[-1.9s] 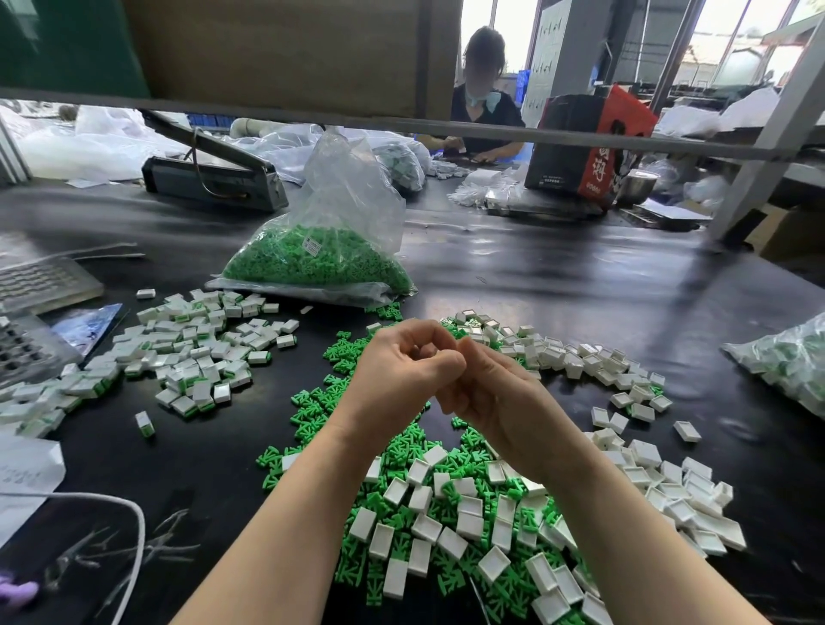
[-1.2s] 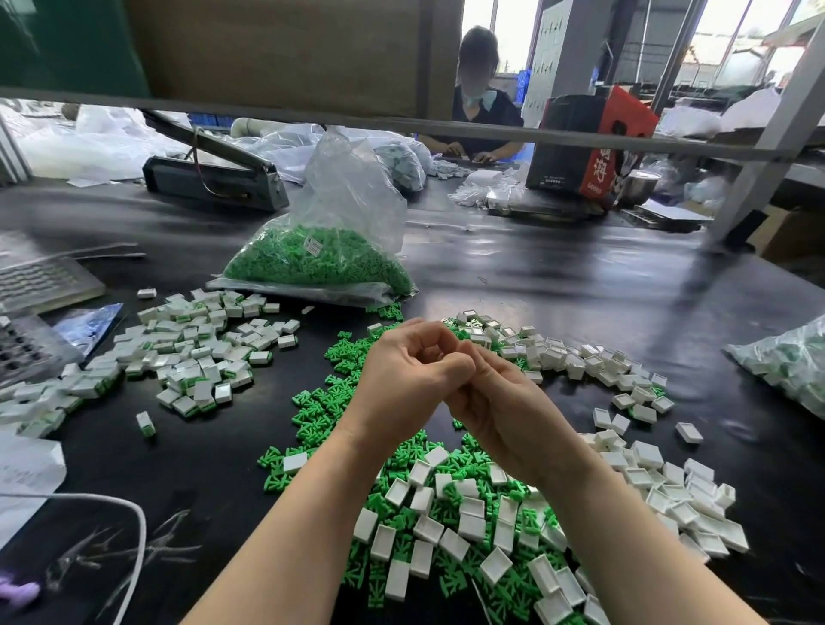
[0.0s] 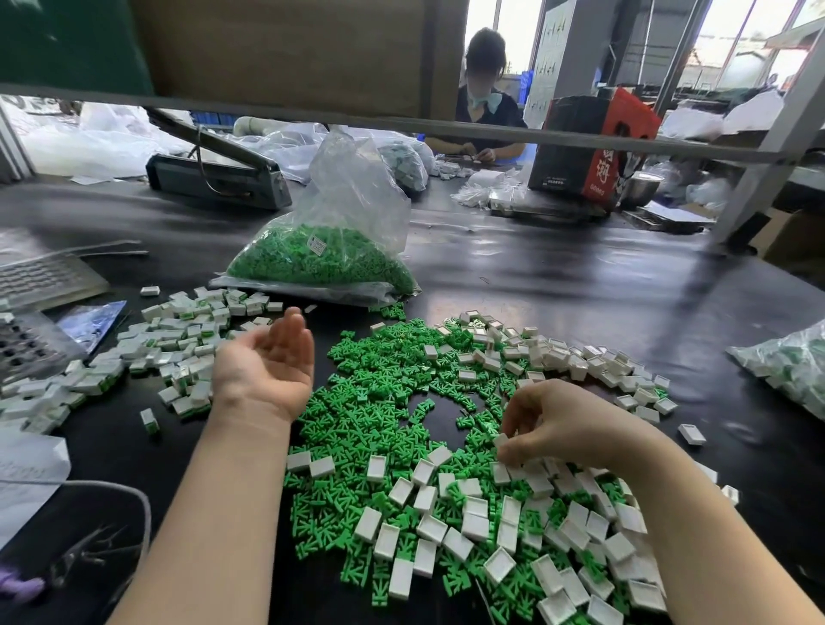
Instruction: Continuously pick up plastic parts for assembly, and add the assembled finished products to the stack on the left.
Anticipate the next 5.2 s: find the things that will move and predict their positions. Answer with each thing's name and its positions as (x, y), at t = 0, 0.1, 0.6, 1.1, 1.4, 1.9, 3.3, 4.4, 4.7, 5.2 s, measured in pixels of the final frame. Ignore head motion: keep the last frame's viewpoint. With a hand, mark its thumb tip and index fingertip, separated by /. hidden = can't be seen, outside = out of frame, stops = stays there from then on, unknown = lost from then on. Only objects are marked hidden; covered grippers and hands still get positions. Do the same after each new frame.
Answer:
white rectangular plastic cap: (501, 443) (503, 440) (488, 366) (466, 359) (445, 344) (445, 337) (468, 346) (471, 364) (467, 372) (467, 371)
green plastic clip: hidden hidden hidden hidden hidden hidden (479, 341) (476, 363) (471, 374) (470, 372)
left hand: (268, 328)/(290, 312) (325, 315)/(341, 309) (485, 370)/(495, 360) (470, 354)/(469, 358) (454, 352)/(443, 342) (461, 351)/(457, 332) (466, 353)/(465, 348) (469, 365)/(472, 367) (464, 374)/(463, 390) (463, 374)/(467, 386)
right hand: (491, 458)/(503, 439) (493, 450)/(501, 437) (488, 373)/(485, 358) (465, 378)/(472, 357) (459, 406)/(452, 403) (461, 417)/(457, 417) (480, 346)/(486, 341) (478, 364)/(486, 391) (468, 373)/(481, 403) (467, 379)/(482, 405)

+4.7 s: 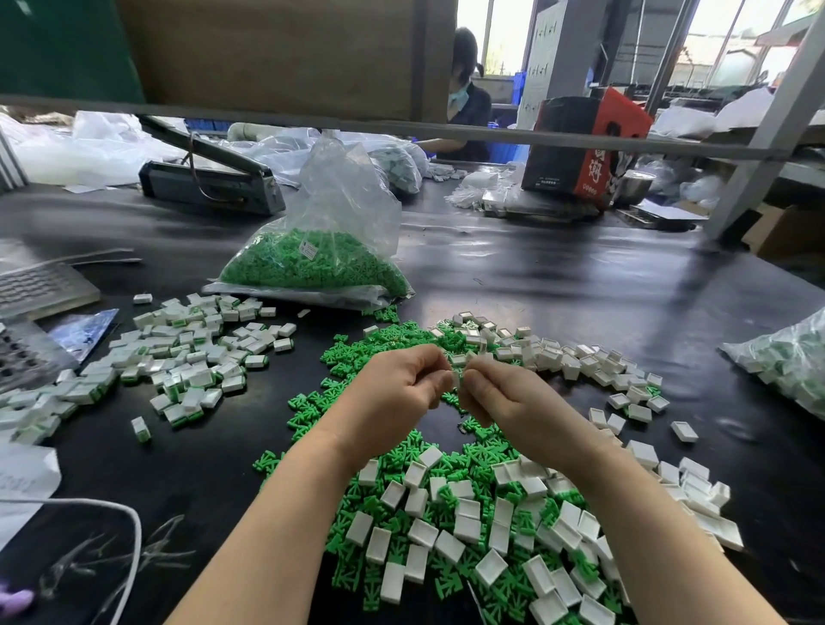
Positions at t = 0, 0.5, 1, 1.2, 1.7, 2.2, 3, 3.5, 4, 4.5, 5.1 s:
left hand: (454, 375)/(452, 391) (452, 375)/(456, 388) (444, 379)/(455, 385) (455, 368)/(465, 362) (464, 365)/(471, 368) (454, 376)/(470, 386) (453, 377)/(481, 383) (461, 357)/(461, 357) (447, 366)/(445, 386) (451, 368)/(450, 397) (452, 378)/(443, 400)
right hand: (458, 374)/(470, 404) (456, 381)/(472, 406) (452, 379)/(466, 411) (465, 362)/(463, 404) (468, 347)/(433, 379) (455, 370)/(418, 376) (458, 366)/(423, 388) (464, 356)/(442, 381) (461, 367)/(456, 397) (459, 365)/(471, 399) (449, 375)/(465, 407)

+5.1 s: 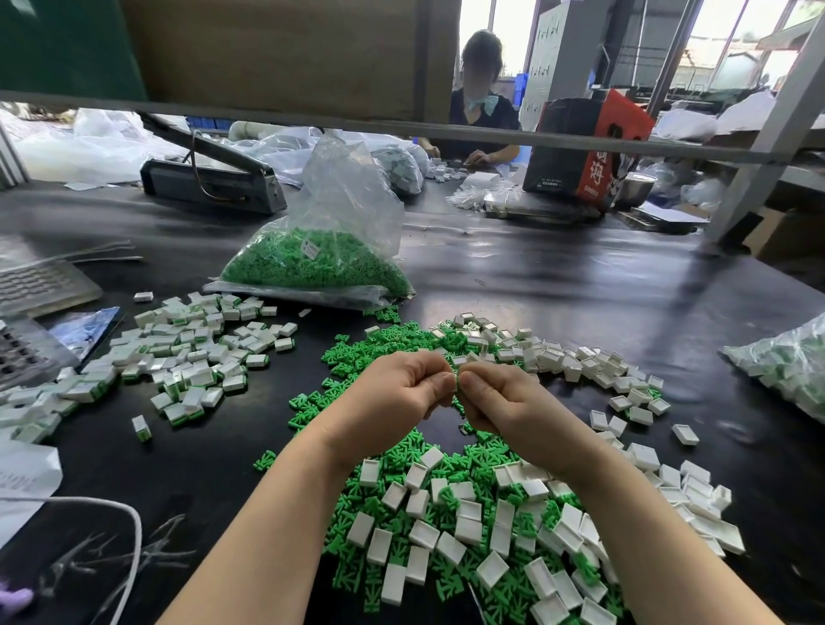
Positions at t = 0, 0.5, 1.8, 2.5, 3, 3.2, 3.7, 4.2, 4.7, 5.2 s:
left hand: (455, 379)/(446, 402) (455, 374)/(444, 397) (455, 370)/(464, 379) (456, 374)/(463, 386) (455, 373)/(474, 385) (457, 378)/(479, 395) (460, 383)/(483, 396) (458, 359)/(464, 362) (456, 369)/(452, 391) (460, 367)/(463, 378)
right hand: (452, 376)/(468, 409) (451, 375)/(458, 406) (456, 350)/(431, 395) (448, 351)/(434, 399) (456, 353)/(439, 403) (454, 355)/(435, 405) (457, 360)/(443, 411) (472, 338)/(467, 398) (460, 361)/(476, 394) (459, 361)/(477, 395)

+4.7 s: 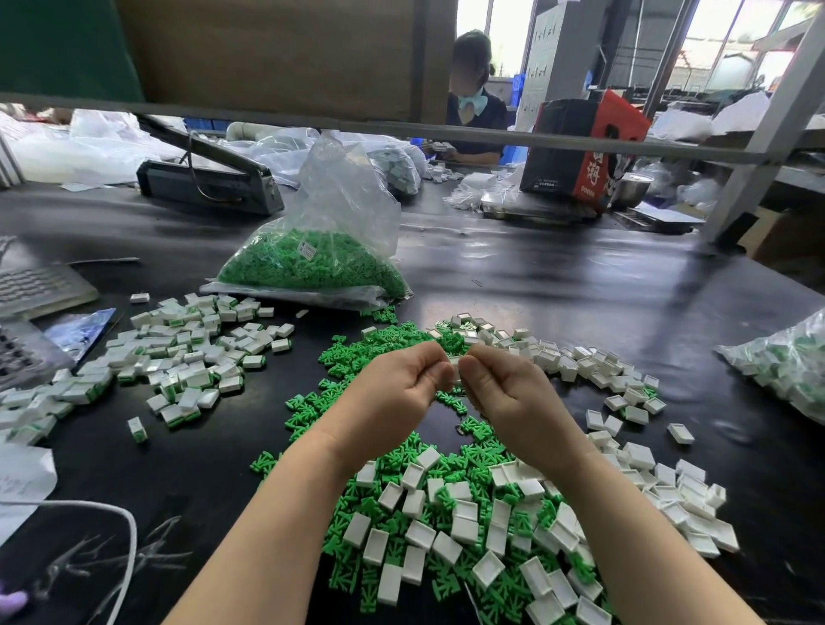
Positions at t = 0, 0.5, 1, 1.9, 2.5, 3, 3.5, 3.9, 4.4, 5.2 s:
white rectangular plastic cap: (454, 366) (455, 364) (460, 368) (456, 367) (454, 367) (453, 383) (388, 364) (344, 351) (295, 337) hidden
left hand: (451, 369)/(448, 391) (455, 367)/(458, 378) (460, 369)/(464, 368) (457, 377)/(451, 382) (449, 374)/(455, 373) (452, 377)/(450, 379) (456, 377)/(451, 380) (452, 372)/(447, 379) (297, 331)/(309, 334) (316, 324)/(331, 322)
right hand: (455, 361)/(472, 393) (455, 360)/(472, 394) (477, 337)/(431, 403) (455, 360)/(438, 389) (470, 344)/(430, 393) (453, 358)/(435, 393) (451, 363)/(436, 388) (451, 359)/(432, 378) (480, 353)/(476, 384) (423, 451)/(414, 440)

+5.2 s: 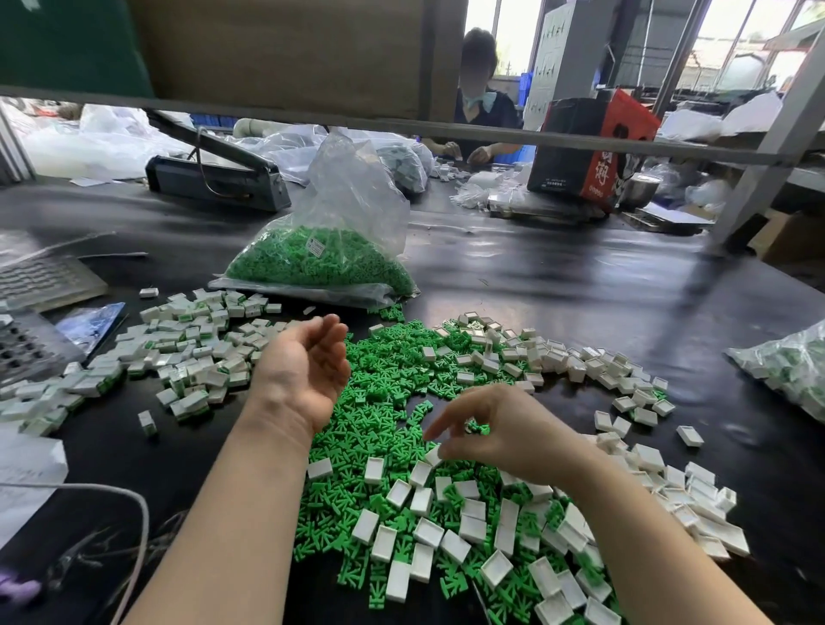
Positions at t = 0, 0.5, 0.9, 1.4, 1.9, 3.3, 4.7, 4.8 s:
white rectangular plastic cap: (434, 455) (439, 389) (444, 379) (450, 365) (429, 351) (456, 342) (457, 386) (458, 389)
green plastic clip: hidden hidden hidden hidden hidden (468, 342) (460, 383) (460, 386)
left hand: (324, 321)/(340, 319) (447, 364)/(446, 384) (451, 394)/(461, 386) (458, 379)/(460, 365) (439, 359)/(433, 343) (455, 347)/(452, 341) (454, 385)/(455, 398) (454, 388)/(455, 401)
right hand: (431, 450)/(422, 438) (440, 398)/(443, 389) (444, 389)/(466, 383) (453, 376)/(465, 368) (458, 413)/(454, 399) (472, 348)/(472, 333) (456, 387)/(470, 414) (457, 392)/(472, 419)

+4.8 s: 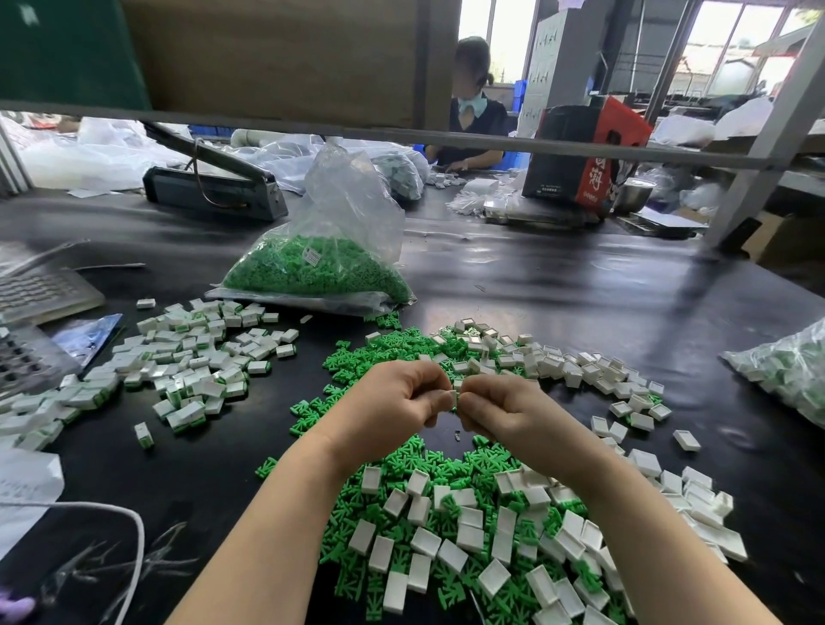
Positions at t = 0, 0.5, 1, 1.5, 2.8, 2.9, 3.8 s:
right hand: (454, 400)/(468, 427) (451, 408)/(464, 433) (451, 407)/(463, 430) (451, 404)/(471, 431) (458, 380)/(468, 398) (457, 384)/(468, 399) (454, 392)/(466, 408)

